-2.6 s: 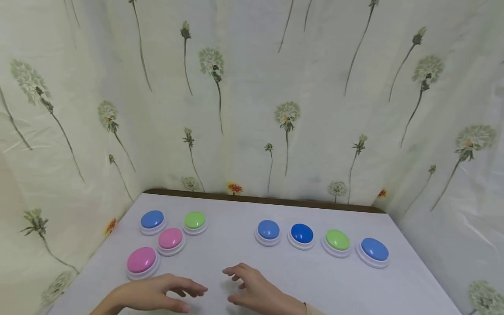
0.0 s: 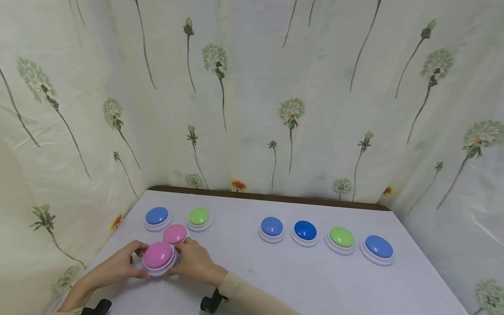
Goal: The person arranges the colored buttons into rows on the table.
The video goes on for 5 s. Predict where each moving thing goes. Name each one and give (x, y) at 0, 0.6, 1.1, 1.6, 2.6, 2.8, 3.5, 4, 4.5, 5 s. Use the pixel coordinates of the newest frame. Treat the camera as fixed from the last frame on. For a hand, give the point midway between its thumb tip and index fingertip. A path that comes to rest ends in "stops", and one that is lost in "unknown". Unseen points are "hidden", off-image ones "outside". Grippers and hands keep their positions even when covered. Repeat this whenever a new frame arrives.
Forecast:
pink button: (159, 257) (184, 251) (227, 255) (260, 256) (272, 264) stops
left hand: (164, 257) (188, 250) (229, 254) (261, 256) (274, 264) (274, 262) (252, 258) (219, 268) (187, 241) (170, 228)
right hand: (180, 256) (207, 251) (247, 257) (278, 257) (291, 265) (290, 263) (267, 255) (243, 257) (213, 244) (201, 234)

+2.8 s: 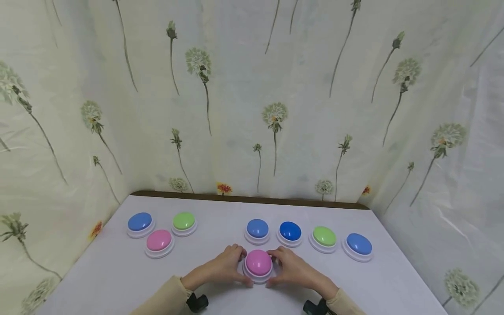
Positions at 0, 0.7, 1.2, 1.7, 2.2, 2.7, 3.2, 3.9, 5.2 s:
pink button: (160, 242) (160, 242) (160, 242) (160, 242) (160, 242) (160, 242) (159, 242) (166, 243) (252, 277)
left hand: (259, 263) (238, 260) (205, 271) (172, 246) (154, 233) (161, 240) (166, 242) (173, 244) (254, 277)
right hand: (276, 263) (253, 256) (229, 259) (198, 248) (187, 237) (182, 241) (180, 245) (187, 242) (270, 275)

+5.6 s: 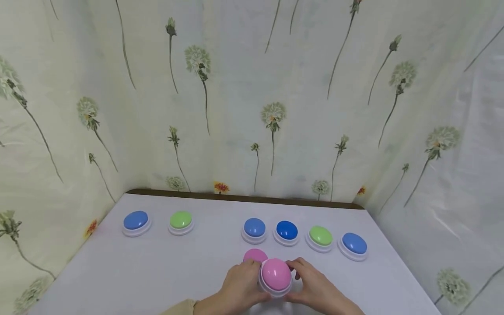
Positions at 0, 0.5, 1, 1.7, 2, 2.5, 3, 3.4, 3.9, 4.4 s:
pink button: (276, 277) (294, 273) (294, 266) stops
left hand: (276, 278) (295, 279) (297, 271) (293, 276) (280, 288) (241, 292) (207, 263) (186, 236) (177, 222) (183, 224)
right hand: (290, 276) (306, 273) (305, 266) (295, 262) (282, 268) (262, 278) (234, 261) (215, 232) (203, 220) (199, 224)

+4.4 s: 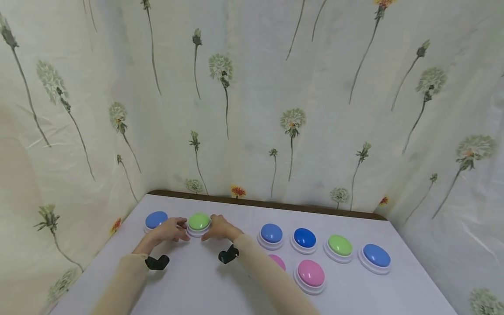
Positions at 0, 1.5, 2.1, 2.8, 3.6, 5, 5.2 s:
green button: (198, 224) (211, 229) (241, 252) (309, 287) (357, 289) (352, 283) (352, 283)
left hand: (201, 226) (216, 234) (244, 257) (308, 289) (357, 293) (349, 298) (329, 303)
right hand: (217, 227) (230, 233) (257, 257) (324, 291) (368, 294) (346, 266) (324, 267)

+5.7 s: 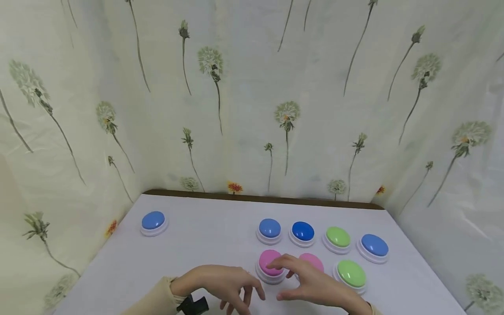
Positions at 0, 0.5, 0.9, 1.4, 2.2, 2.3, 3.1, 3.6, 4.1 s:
light blue button: (154, 222) (154, 222) (154, 222) (154, 222) (164, 229) (165, 231) (169, 235) (185, 233) (225, 252)
left hand: (267, 300) (206, 282) (170, 256) (159, 229) (176, 230) (177, 232) (180, 235) (196, 234) (233, 253)
right hand: (282, 275) (230, 272) (197, 252) (191, 232) (188, 235) (188, 235) (189, 236) (203, 234) (238, 251)

